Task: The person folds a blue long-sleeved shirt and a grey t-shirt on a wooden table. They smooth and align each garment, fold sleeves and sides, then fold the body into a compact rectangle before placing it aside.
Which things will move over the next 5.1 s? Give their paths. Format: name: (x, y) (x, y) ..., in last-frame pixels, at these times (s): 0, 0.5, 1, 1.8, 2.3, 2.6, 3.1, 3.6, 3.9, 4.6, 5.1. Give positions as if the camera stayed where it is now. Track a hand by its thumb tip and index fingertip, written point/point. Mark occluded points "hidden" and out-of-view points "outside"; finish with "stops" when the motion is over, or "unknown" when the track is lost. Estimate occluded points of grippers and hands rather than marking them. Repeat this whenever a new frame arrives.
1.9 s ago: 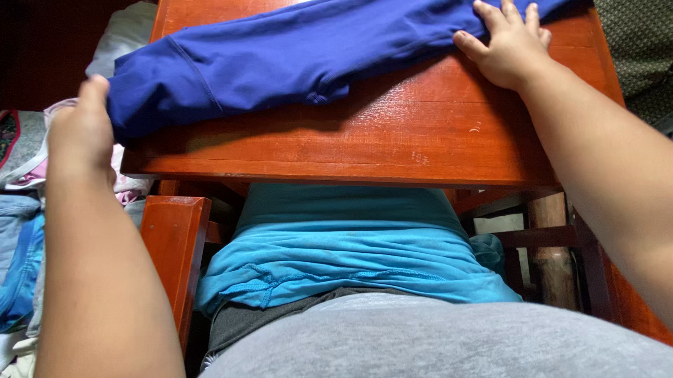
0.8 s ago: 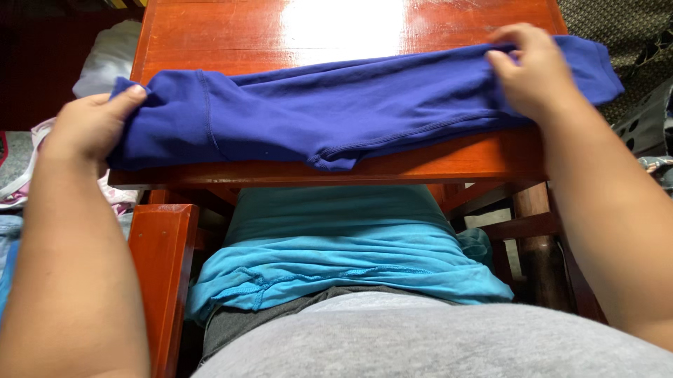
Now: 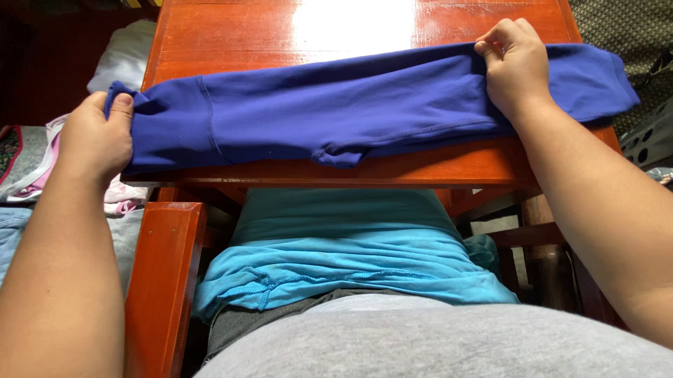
blue leggings: (363, 103) (355, 107) (353, 102) (358, 104) (352, 93) (340, 92) (347, 104) (345, 109) (259, 133) (261, 128) (281, 127)
left hand: (128, 94)/(125, 109) (119, 111)/(103, 123) (309, 100)/(285, 66) (360, 124)/(337, 83) (386, 151)/(384, 111) (377, 131)/(379, 114) (380, 150)/(390, 122) (374, 105)/(392, 97) (309, 89)/(370, 80) (293, 92)/(352, 79) (317, 79)/(399, 60)
right hand: (483, 48)/(490, 49) (462, 54)/(479, 28) (434, 57)/(465, 16) (536, 54)/(563, 28) (475, 111)/(473, 99) (420, 154)/(397, 146) (482, 85)/(450, 65) outside (380, 122)/(375, 93) (365, 183)/(355, 121) (468, 126)/(478, 89)

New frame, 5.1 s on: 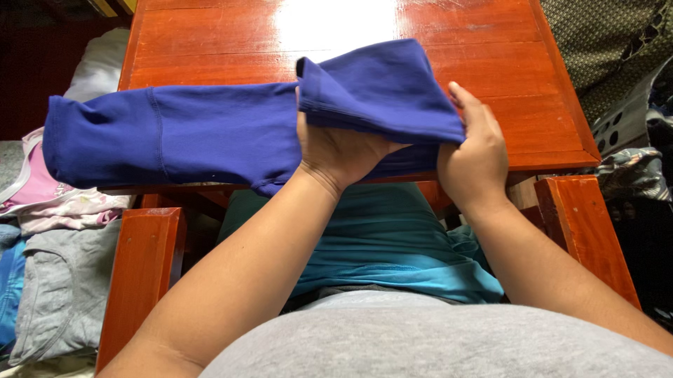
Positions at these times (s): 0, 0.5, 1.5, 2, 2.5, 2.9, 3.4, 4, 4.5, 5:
blue leggings: (263, 131) (257, 121) (260, 134) (253, 130) (255, 131) (305, 122) (319, 115) stops
left hand: (296, 83)/(376, 61) (336, 88)/(345, 92) (332, 145)/(321, 107) (331, 144)/(324, 109) (332, 147)/(328, 114) (388, 135)/(375, 105) (363, 73)/(415, 65) (353, 104)/(393, 79) (296, 114)/(362, 96) (330, 120)/(323, 96)
right hand: (447, 124)/(454, 87) (450, 133)/(458, 102) (343, 124)/(355, 87) (418, 102)/(461, 75) (422, 117)/(446, 96) (495, 95)/(491, 97) outside (368, 106)/(370, 77) (367, 122)/(367, 91) (371, 134)/(366, 108)

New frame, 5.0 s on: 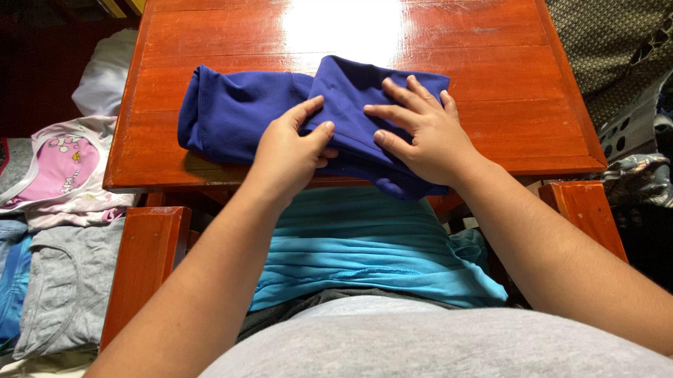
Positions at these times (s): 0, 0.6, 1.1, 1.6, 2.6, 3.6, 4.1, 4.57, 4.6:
blue leggings: (321, 113) (324, 112) (330, 121) (398, 113) (323, 112) (326, 136) (331, 124) (332, 117) (331, 116)
left hand: (335, 121)/(329, 97) (333, 145)/(326, 127) (335, 161)/(319, 115) (245, 76)/(280, 67) (226, 90)/(302, 68) (289, 132)/(286, 129) (293, 124)/(284, 117) (290, 126)/(276, 115) (289, 126)/(276, 115)
right hand: (375, 136)/(370, 110) (421, 115)/(451, 120) (413, 129)/(435, 106) (484, 88)/(510, 49) (365, 34)/(355, 27) (340, 106)/(358, 76) (398, 89)/(404, 92) (376, 103)/(363, 115) (377, 107)/(362, 118)

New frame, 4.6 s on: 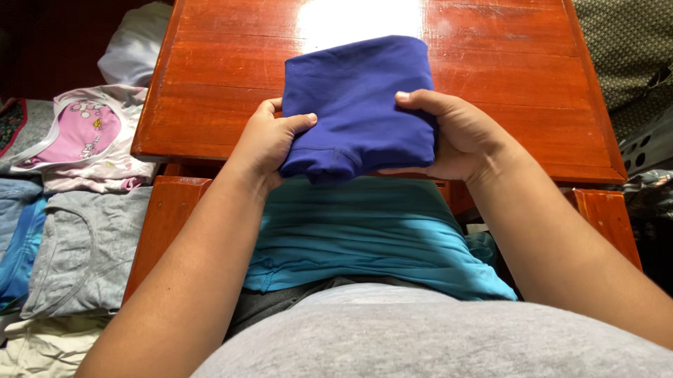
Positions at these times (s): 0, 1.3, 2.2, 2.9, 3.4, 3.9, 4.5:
blue leggings: (357, 107) (312, 84) (230, 84) (107, 32) (131, 23) (191, 23) (191, 23)
left hand: (311, 114)/(297, 102) (299, 104)/(322, 98) (211, 105)/(223, 95) (133, 45)/(156, 58) (148, 37)/(159, 46) (214, 11)/(216, 9) (411, 117)/(419, 117)
right hand: (405, 101)/(386, 112) (391, 70)/(354, 72) (294, 65)/(290, 79) (172, 67)/(170, 62) (190, 60)/(191, 58) (260, 66)/(244, 70) (413, 123)/(410, 124)

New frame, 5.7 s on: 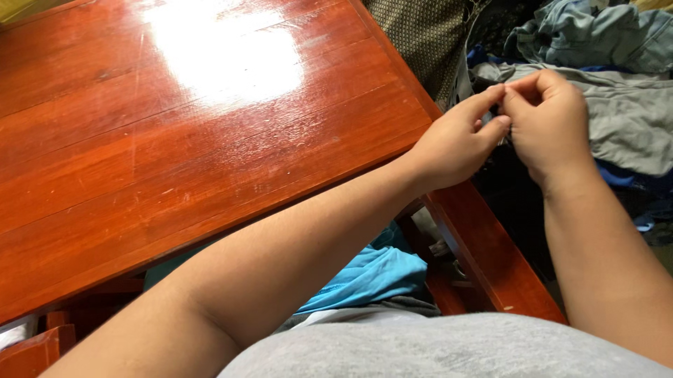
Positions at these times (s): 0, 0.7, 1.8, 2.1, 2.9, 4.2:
grey t-shirt: (623, 121) (618, 118) (304, 166) (245, 166) (191, 149) (154, 154)
left hand: (507, 122)/(505, 84) (513, 176)/(523, 140) (258, 118)/(265, 101) (146, 140)/(174, 135) (192, 167)/(216, 161) (102, 181)/(95, 161)
right hand: (505, 90)/(505, 93) (524, 122)/(533, 113) (291, 147)/(286, 108) (302, 195)/(296, 151) (250, 184)/(257, 150) (255, 182)/(236, 163)

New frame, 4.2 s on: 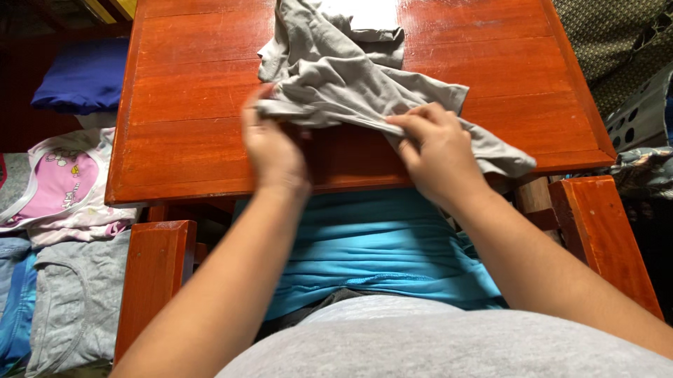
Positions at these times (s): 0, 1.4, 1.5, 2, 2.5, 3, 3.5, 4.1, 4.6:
grey t-shirt: (357, 84) (398, 110) (400, 118) (380, 91) (365, 87) (316, 90) (313, 88) (313, 84) (315, 90)
left hand: (270, 102)/(272, 84) (255, 128)/(261, 106) (228, 102)/(243, 85) (278, 98)/(248, 100) (237, 115)/(218, 102) (400, 157)/(388, 138) (431, 153)/(410, 124) (388, 119)/(401, 137) (386, 108)/(397, 133)
right hand: (397, 142)/(386, 120) (556, 64)/(525, 60) (575, 47)/(542, 40) (465, 115)/(522, 59) (492, 109)/(509, 105) (416, 123)/(426, 114) (434, 123)/(416, 107) (410, 152)/(406, 121) (428, 134)/(421, 133)

